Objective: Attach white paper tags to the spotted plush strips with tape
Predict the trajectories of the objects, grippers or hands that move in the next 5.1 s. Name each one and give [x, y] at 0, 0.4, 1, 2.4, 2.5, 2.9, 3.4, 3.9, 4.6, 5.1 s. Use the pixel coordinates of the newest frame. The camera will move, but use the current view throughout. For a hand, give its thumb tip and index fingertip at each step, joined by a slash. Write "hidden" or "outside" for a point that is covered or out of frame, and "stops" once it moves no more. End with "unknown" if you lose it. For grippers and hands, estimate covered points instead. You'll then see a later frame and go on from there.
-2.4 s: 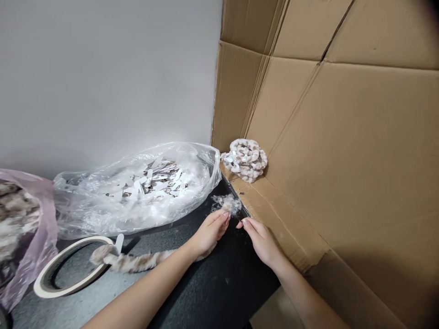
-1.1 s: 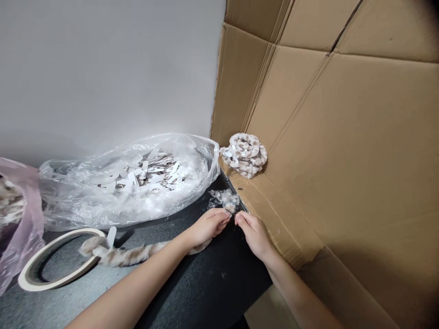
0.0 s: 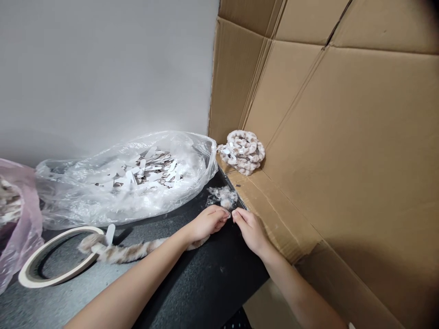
left hand: [229, 215]/[218, 222] [226, 214]/[215, 219] [220, 212]/[215, 219] [214, 196]/[210, 204] [215, 196]/[211, 204] [218, 199]/[215, 206] [216, 200]/[214, 208] [215, 201]/[214, 207] stops

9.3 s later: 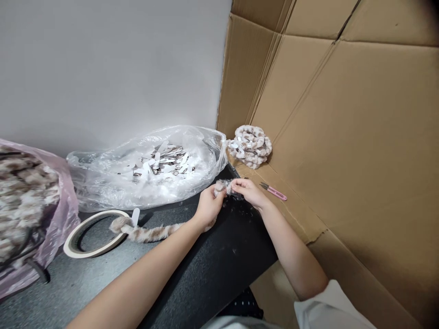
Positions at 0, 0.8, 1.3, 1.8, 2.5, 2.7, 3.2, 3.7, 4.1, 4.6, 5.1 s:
spotted plush strip with white tag: [165, 231] [165, 231] [168, 231] [167, 231] [167, 231] [167, 230] [167, 230] [166, 231] [165, 230] [201, 234] [152, 284]
left hand: [227, 189]/[226, 195] [226, 188]/[224, 193] [225, 191]/[223, 195] [227, 189]/[226, 193] [229, 185]/[223, 193] [231, 185]/[222, 194] [230, 184]/[225, 193] [225, 181]/[221, 191] [223, 180]/[214, 195] [214, 176]/[221, 194] [165, 223]/[174, 239]
right hand: [229, 184]/[231, 190] [224, 189]/[229, 191] [224, 188]/[228, 193] [225, 184]/[230, 192] [226, 184]/[230, 189] [228, 181]/[230, 188] [232, 177]/[235, 188] [242, 171]/[244, 181] [238, 175]/[234, 176] [217, 192]/[216, 193] [164, 224]/[160, 222]

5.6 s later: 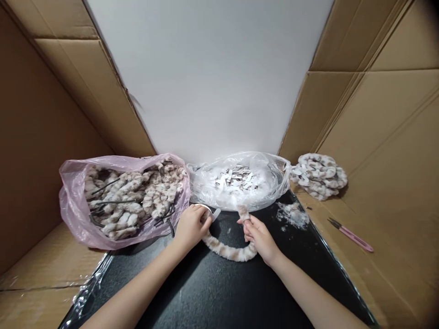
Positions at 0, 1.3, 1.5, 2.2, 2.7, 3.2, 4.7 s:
spotted plush strip with white tag: [232, 253] [232, 264] [233, 264] [233, 267] [232, 273] [237, 269] [227, 262]
left hand: [211, 217]/[212, 218] [231, 228]/[230, 224] [234, 230]/[234, 226] [234, 230]/[236, 225] [231, 225]/[234, 219] [230, 222]/[232, 216] [220, 221]/[224, 222]
right hand: [244, 219]/[238, 225] [238, 235]/[234, 232] [240, 234]/[233, 234] [235, 236]/[232, 237] [233, 238]/[225, 233] [242, 231]/[240, 230] [234, 235]/[235, 235]

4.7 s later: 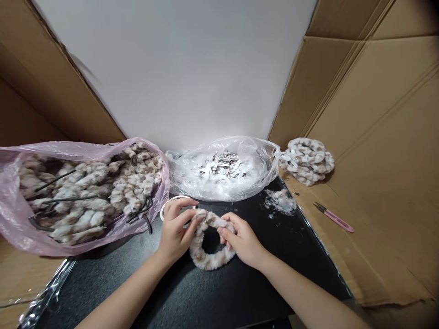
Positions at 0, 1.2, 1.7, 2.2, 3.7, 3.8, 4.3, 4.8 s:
spotted plush strip with white tag: [209, 259] [221, 260] [221, 267] [217, 266] [218, 265] [218, 266] [219, 274] [221, 276]
left hand: [202, 215]/[207, 215] [209, 218]/[214, 226] [207, 221]/[221, 215] [209, 228]/[216, 245] [221, 232]/[217, 224] [221, 232]/[213, 224] [223, 245]/[227, 248] [220, 241]/[222, 225]
right hand: [218, 228]/[220, 228] [208, 236]/[210, 227] [217, 234]/[218, 241] [219, 231]/[221, 241] [224, 221]/[224, 227] [226, 220]/[225, 226] [225, 220]/[221, 221] [225, 220]/[222, 227]

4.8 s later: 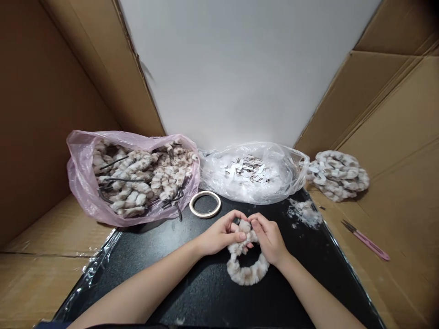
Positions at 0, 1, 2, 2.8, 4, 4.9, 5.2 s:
spotted plush strip with white tag: [246, 271] [241, 278] [250, 281] hidden [235, 156] [238, 160] [234, 161]
roll of white tape: [205, 204] [205, 204] [205, 204] [210, 198] [238, 171] [239, 174] [237, 175]
left hand: [248, 238]/[247, 224] [248, 254]/[250, 256] [247, 248]/[246, 251] [188, 192]/[187, 190] [241, 182]/[236, 181] [243, 185]/[237, 184] [237, 182]/[227, 185]
right hand: [251, 220]/[245, 226] [244, 228]/[253, 244] [243, 232]/[247, 235] [219, 199]/[218, 205] [248, 178]/[256, 176] [249, 182]/[255, 176] [250, 183]/[255, 177]

